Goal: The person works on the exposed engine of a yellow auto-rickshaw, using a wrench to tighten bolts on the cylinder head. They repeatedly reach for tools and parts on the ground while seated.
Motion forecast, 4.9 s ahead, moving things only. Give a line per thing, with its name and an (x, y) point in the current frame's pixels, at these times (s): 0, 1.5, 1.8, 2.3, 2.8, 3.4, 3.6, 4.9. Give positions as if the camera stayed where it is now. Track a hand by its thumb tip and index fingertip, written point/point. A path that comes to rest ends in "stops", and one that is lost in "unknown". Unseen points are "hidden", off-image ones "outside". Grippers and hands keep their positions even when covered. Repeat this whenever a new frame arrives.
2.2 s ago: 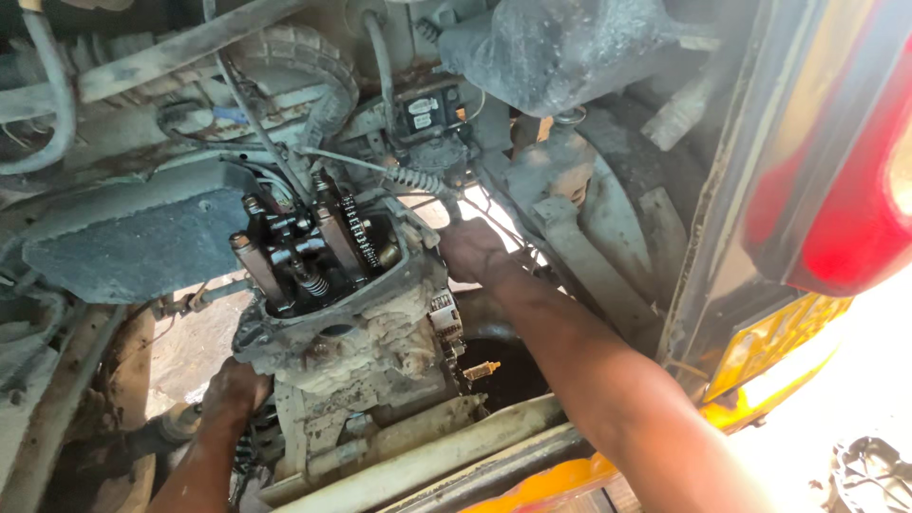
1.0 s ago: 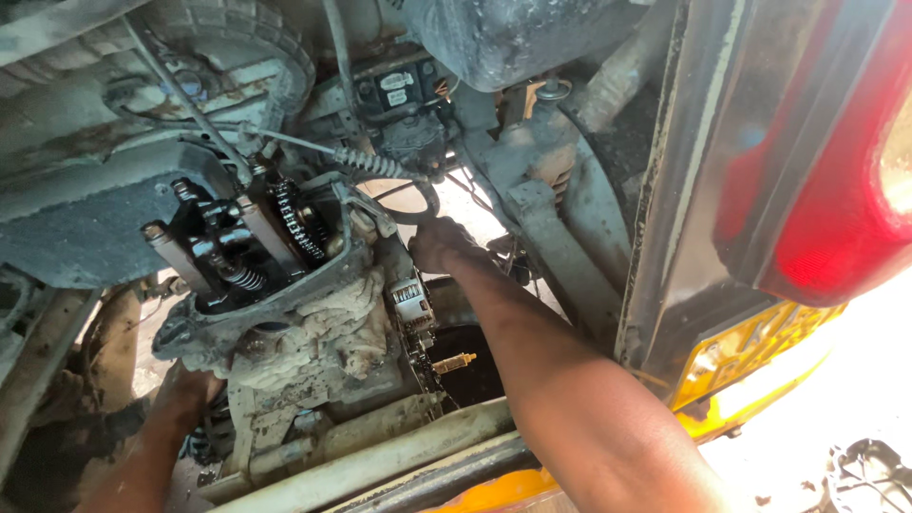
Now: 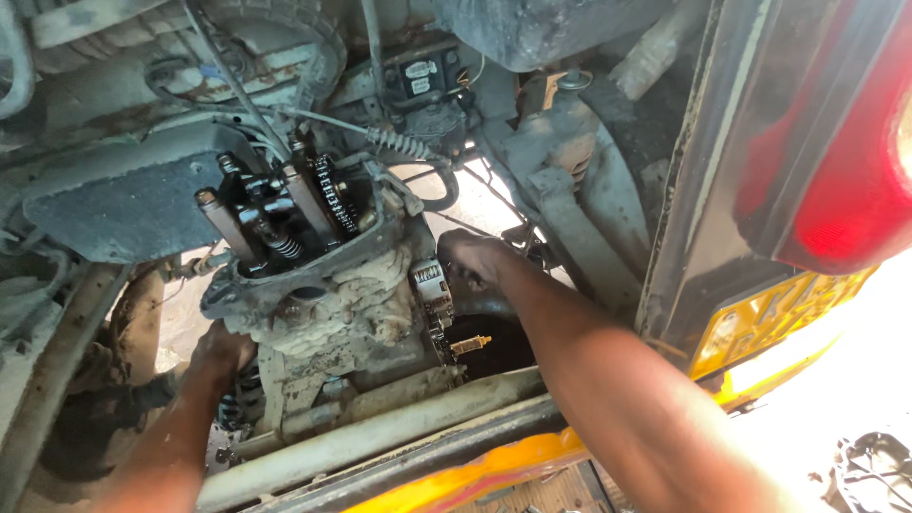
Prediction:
black-and-white striped rag: (232, 409) (235, 417) (235, 414) (237, 418) (234, 414) (245, 426) (243, 430) (250, 412)
left hand: (249, 335)/(240, 326) (259, 334)/(255, 327) (259, 331)/(251, 323) (259, 334)/(245, 334) (258, 328)/(248, 326) (267, 347)/(247, 334) (265, 347)/(250, 337) (269, 340)/(257, 337)
right hand: (440, 248)/(445, 266) (446, 227)/(444, 217) (444, 231)/(448, 229) (449, 272)/(454, 263) (465, 303)/(467, 308) (462, 266)/(462, 260) (453, 235)/(454, 224) (459, 294)/(462, 305)

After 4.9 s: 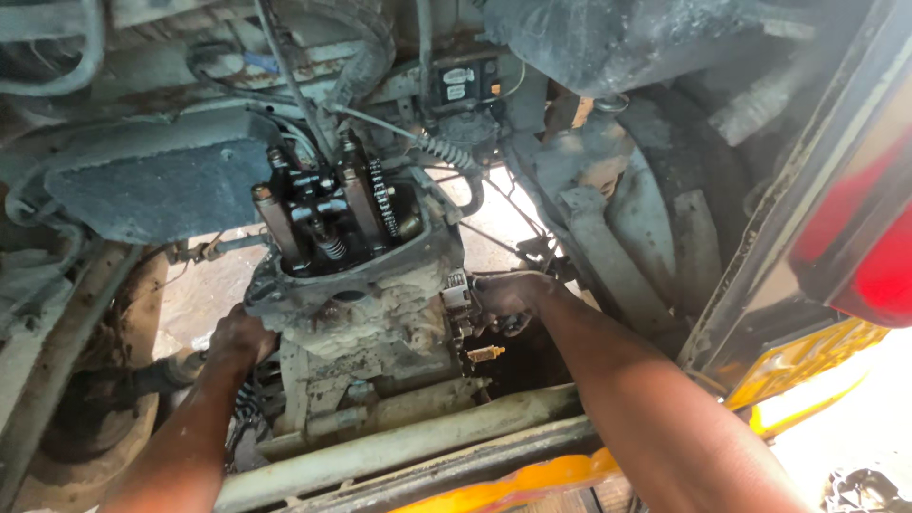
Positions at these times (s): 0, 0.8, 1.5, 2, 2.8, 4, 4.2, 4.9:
left hand: (272, 334)/(259, 330) (271, 329)/(266, 327) (277, 308)/(266, 319) (273, 318)/(260, 322) (275, 329)/(263, 319) (276, 336)/(255, 326) (275, 345)/(254, 335) (272, 324)/(245, 311)
right hand: (476, 302)/(476, 313) (481, 304)/(481, 292) (479, 256)/(479, 248) (479, 319)/(480, 328) (477, 250)/(479, 242) (483, 300)/(485, 301) (474, 261)/(477, 253) (491, 284)/(491, 280)

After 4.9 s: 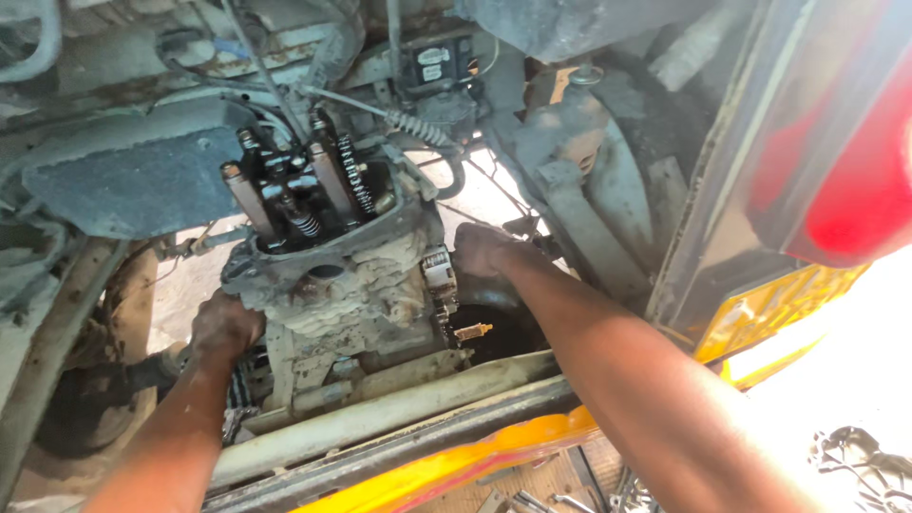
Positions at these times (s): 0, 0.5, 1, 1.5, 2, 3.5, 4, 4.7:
left hand: (259, 312)/(232, 301) (258, 318)/(247, 307) (256, 328)/(236, 321) (256, 316)/(240, 307) (257, 323)/(237, 317) (260, 329)/(239, 323) (260, 334)/(239, 321) (260, 323)/(245, 313)
right hand: (472, 264)/(471, 260) (470, 281)/(471, 280) (459, 228)/(456, 215) (466, 272)/(467, 269) (463, 283)/(465, 289) (470, 280)/(466, 270) (450, 226)/(445, 210) (454, 244)/(455, 239)

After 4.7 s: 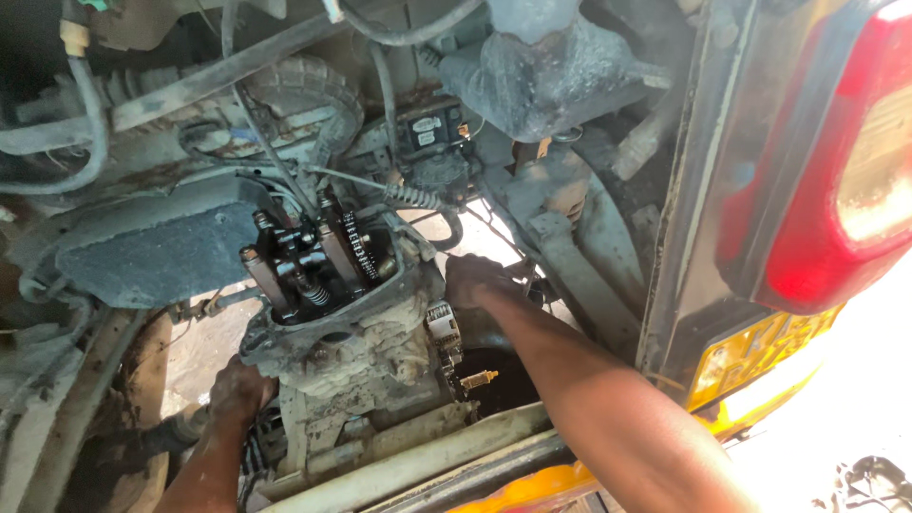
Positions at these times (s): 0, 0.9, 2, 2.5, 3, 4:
left hand: (274, 375)/(260, 366) (270, 382)/(253, 380) (272, 383)/(255, 376) (268, 386)/(247, 383) (269, 387)/(252, 382) (268, 384)/(254, 378)
right hand: (454, 289)/(456, 284) (472, 308)/(469, 305) (463, 295)/(463, 295) (453, 297)/(458, 306) (452, 286)/(456, 293) (454, 290)/(454, 297)

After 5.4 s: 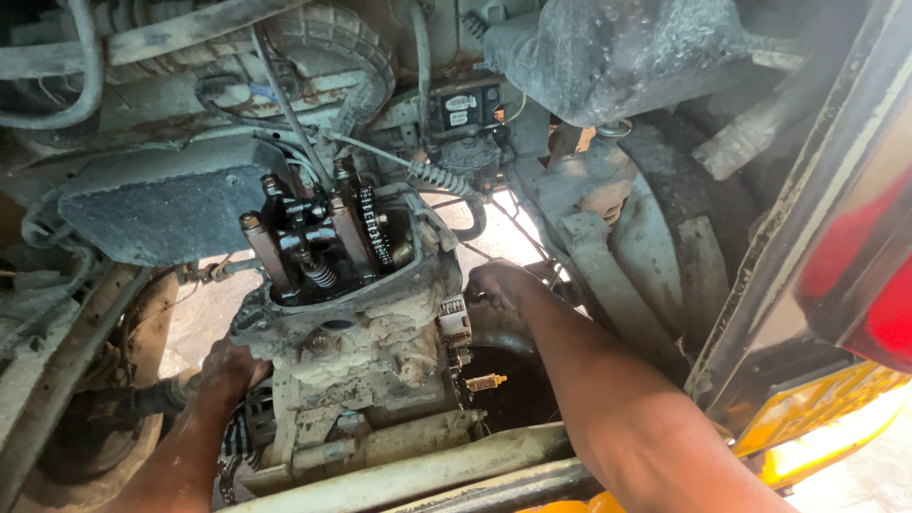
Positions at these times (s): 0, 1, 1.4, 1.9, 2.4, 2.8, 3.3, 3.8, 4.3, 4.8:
left hand: (266, 363)/(246, 363) (271, 350)/(255, 338) (269, 355)/(253, 348) (266, 355)/(253, 355) (270, 352)/(255, 345) (264, 357)/(255, 354) stops
right hand: (472, 284)/(470, 292) (471, 289)/(468, 297) (470, 284)/(470, 292) (472, 287)/(472, 298) (470, 296)/(475, 304) (470, 292)/(472, 307) (473, 288)/(474, 296) (477, 289)/(473, 297) (476, 294)/(477, 302) (480, 301)/(480, 308)

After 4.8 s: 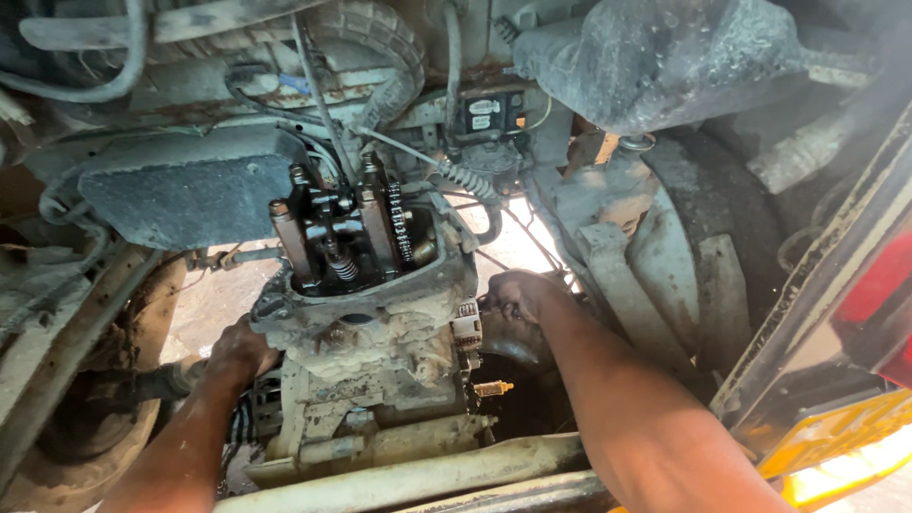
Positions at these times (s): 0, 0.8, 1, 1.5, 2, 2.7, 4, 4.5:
black-and-white striped rag: (238, 425) (174, 406) (155, 413) outside outside outside (247, 493) (251, 438)
round metal plate with holes: hidden (517, 258) (540, 255) (668, 501) outside outside hidden hidden
left hand: (269, 347)/(260, 344) (268, 330)/(248, 333) (278, 337)/(245, 331) outside outside outside (248, 341)/(232, 341) (278, 337)/(259, 326)
right hand: (491, 304)/(491, 311) (531, 240)/(527, 247) (560, 224)/(553, 230) (697, 450)/(674, 445) outside outside (505, 269)/(521, 267) (475, 268)/(472, 277)

